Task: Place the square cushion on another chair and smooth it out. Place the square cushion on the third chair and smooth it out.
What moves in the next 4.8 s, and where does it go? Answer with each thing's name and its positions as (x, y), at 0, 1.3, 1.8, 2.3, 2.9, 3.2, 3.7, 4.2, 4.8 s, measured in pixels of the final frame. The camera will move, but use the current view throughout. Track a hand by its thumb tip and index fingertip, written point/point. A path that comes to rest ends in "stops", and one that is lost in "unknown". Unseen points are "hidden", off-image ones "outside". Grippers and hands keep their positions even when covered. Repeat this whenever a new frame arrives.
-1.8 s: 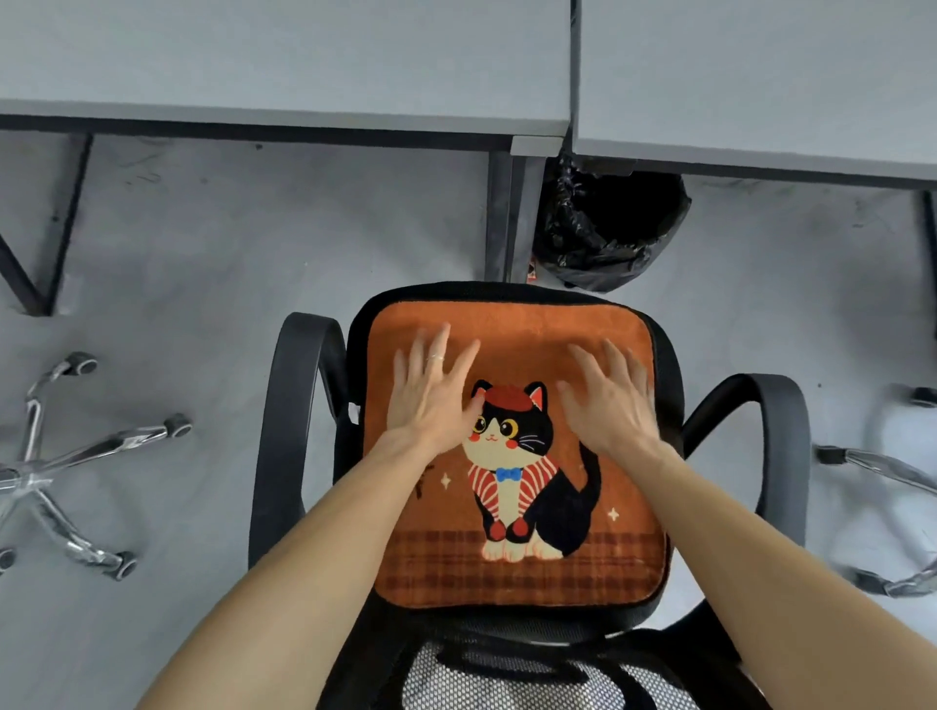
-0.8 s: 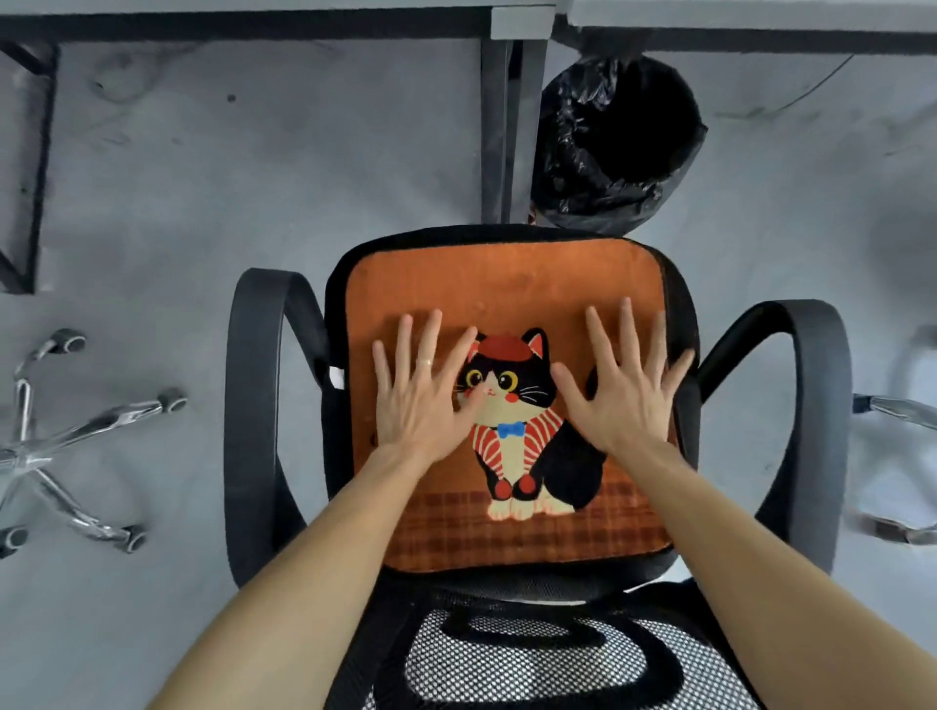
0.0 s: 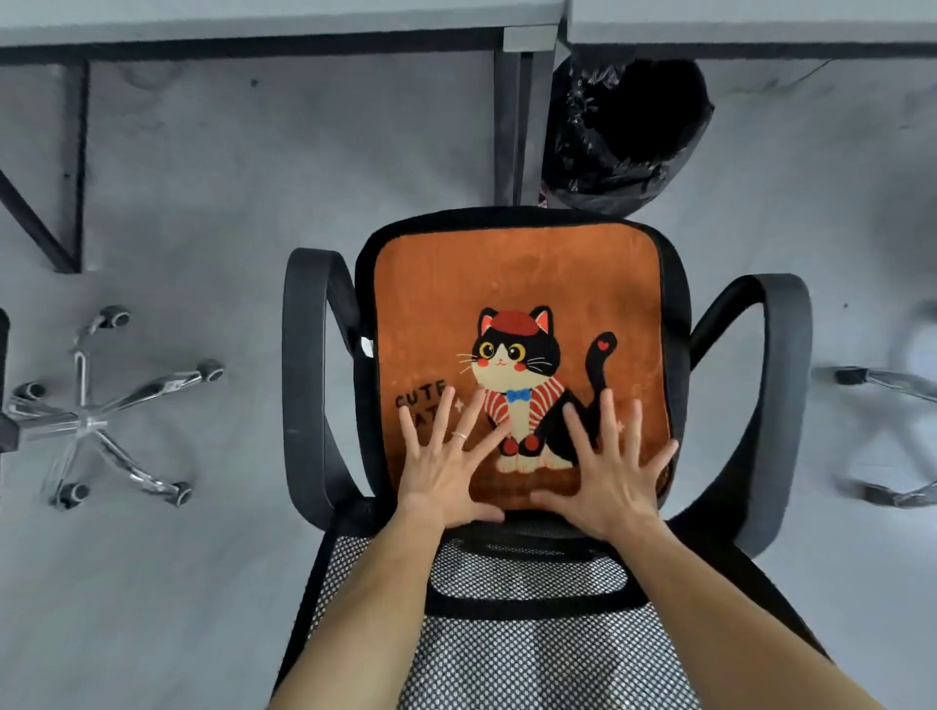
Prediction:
orange square cat cushion: (521, 366) (525, 368) (525, 357) (524, 359) (460, 521) (460, 521) (460, 521) hidden hidden
left hand: (507, 510)/(504, 413) (379, 421)/(378, 412) (376, 400)/(377, 397) (413, 427)/(386, 392) outside/(416, 641) unknown
right hand: (532, 487)/(577, 402) (676, 435)/(677, 433) (673, 425)/(677, 423) (633, 457)/(654, 416) outside unknown

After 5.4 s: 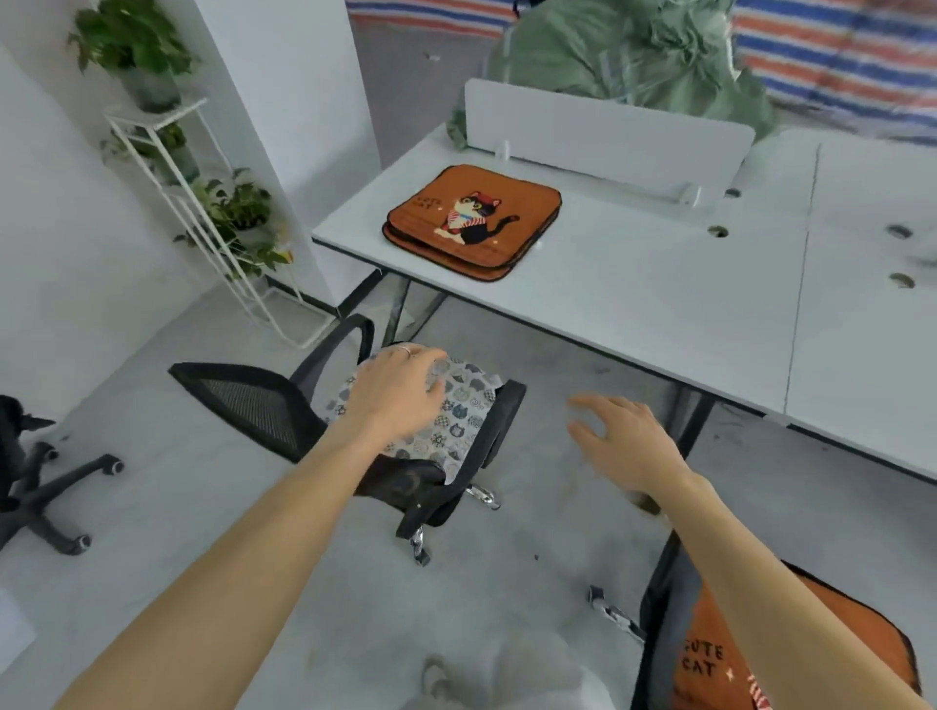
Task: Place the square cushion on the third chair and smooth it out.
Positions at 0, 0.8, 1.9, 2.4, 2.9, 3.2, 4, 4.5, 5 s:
orange square cat cushion: (474, 217) (477, 234) (504, 244) (544, 310) (540, 320) (541, 308) (643, 300) outside hidden
left hand: (440, 381)/(443, 353) (471, 266)/(459, 257) (443, 258)/(428, 256) (495, 256)/(473, 248) (501, 256)/(474, 230) (498, 225)/(490, 225) (525, 206)/(527, 199) outside unknown
right hand: (575, 421)/(571, 399) (519, 220)/(525, 226) (559, 225)/(562, 224) (615, 287)/(625, 290) (596, 274)/(626, 281) (607, 267)/(615, 272) (804, 301)/(822, 297) unknown

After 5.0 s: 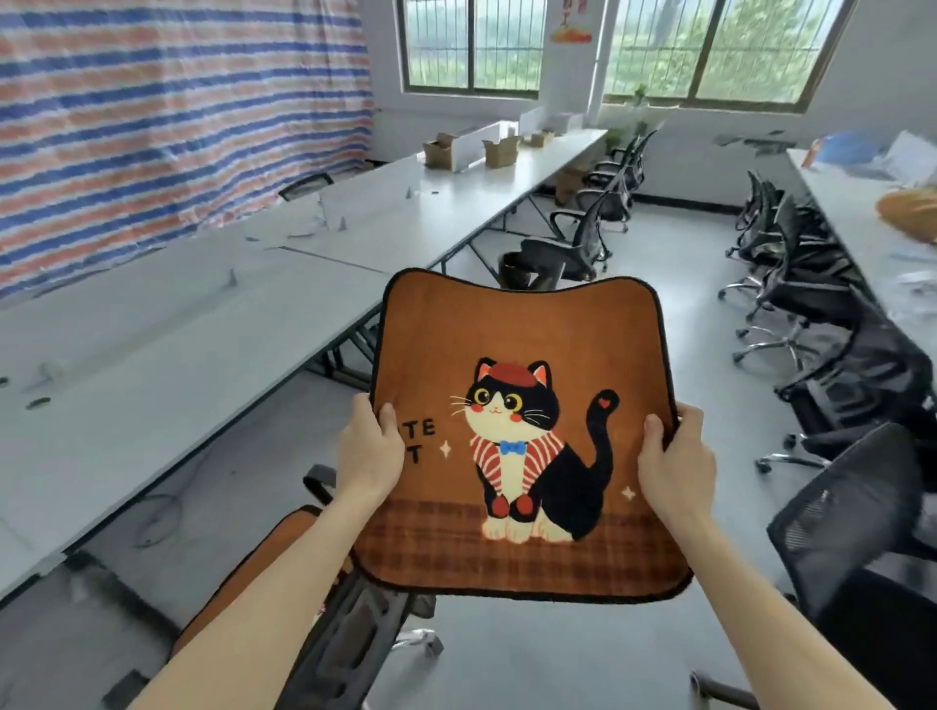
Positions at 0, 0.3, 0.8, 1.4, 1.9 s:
orange square cat cushion: (520, 439) (595, 369) (646, 284) (690, 235) (686, 201)
left hand: (386, 402)/(387, 406) (486, 332)/(484, 347) (565, 257)/(562, 274) (633, 213)/(627, 224) (639, 187)/(636, 198)
right hand: (659, 416)/(667, 409) (719, 354)/(722, 356) (742, 266)/(745, 276) (762, 224)/(765, 232) (741, 190)/(742, 198)

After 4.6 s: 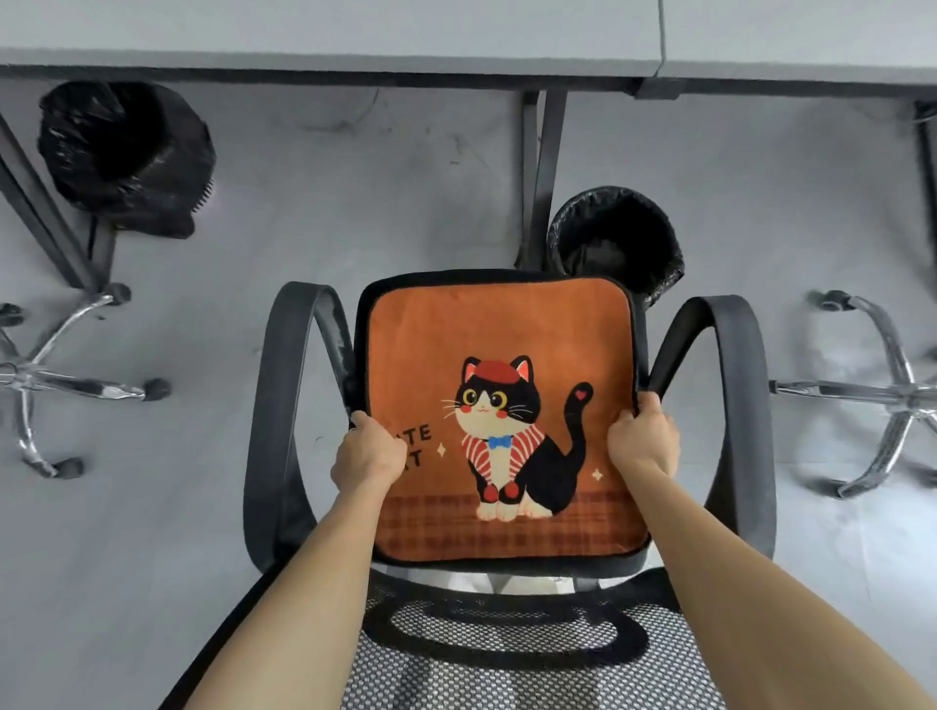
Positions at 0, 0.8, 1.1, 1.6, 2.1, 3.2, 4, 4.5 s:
left hand: (382, 441)/(354, 420) (441, 412)/(427, 363) (444, 415)/(424, 367) (473, 345)/(461, 294) (490, 340)/(464, 278) (463, 553)/(456, 436) (372, 442)/(354, 432) (366, 420)/(358, 423)
right hand: (636, 412)/(641, 394) (569, 408)/(599, 370) (568, 408)/(599, 369) (563, 337)/(584, 326) (513, 318)/(542, 279) (514, 538)/(551, 444) (633, 473)/(653, 472) (639, 461)/(649, 463)

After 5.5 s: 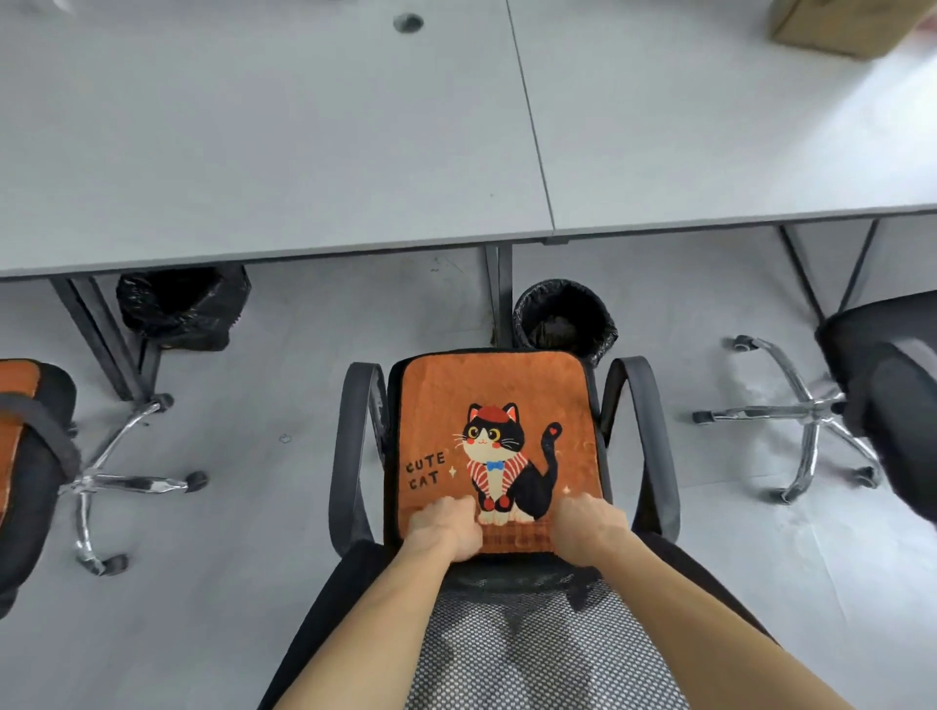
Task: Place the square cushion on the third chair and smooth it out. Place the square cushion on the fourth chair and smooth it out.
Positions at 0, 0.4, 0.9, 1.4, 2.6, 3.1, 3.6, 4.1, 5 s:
left hand: (474, 521)/(468, 513) (462, 564)/(455, 528) outside unknown
right hand: (568, 528)/(561, 519) (550, 562)/(541, 541) outside unknown

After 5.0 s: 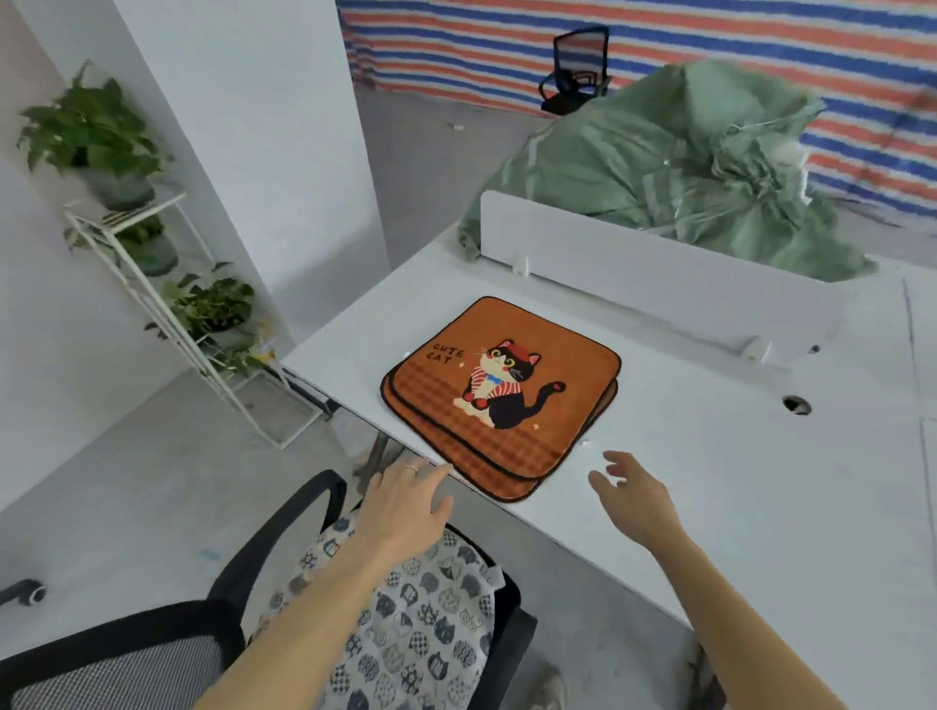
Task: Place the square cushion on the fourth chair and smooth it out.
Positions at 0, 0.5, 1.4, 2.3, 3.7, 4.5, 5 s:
orange square cat cushion: (505, 384) (511, 382) (616, 442) (611, 452) (692, 599) hidden hidden
left hand: (448, 494)/(448, 460) (497, 505)/(484, 473) (495, 510)/(485, 471) (555, 420)/(535, 386) (469, 489)/(493, 480) unknown
right hand: (592, 469)/(604, 453) (555, 428)/(580, 431) (699, 520)/(701, 516) (696, 465)/(728, 490) outside unknown

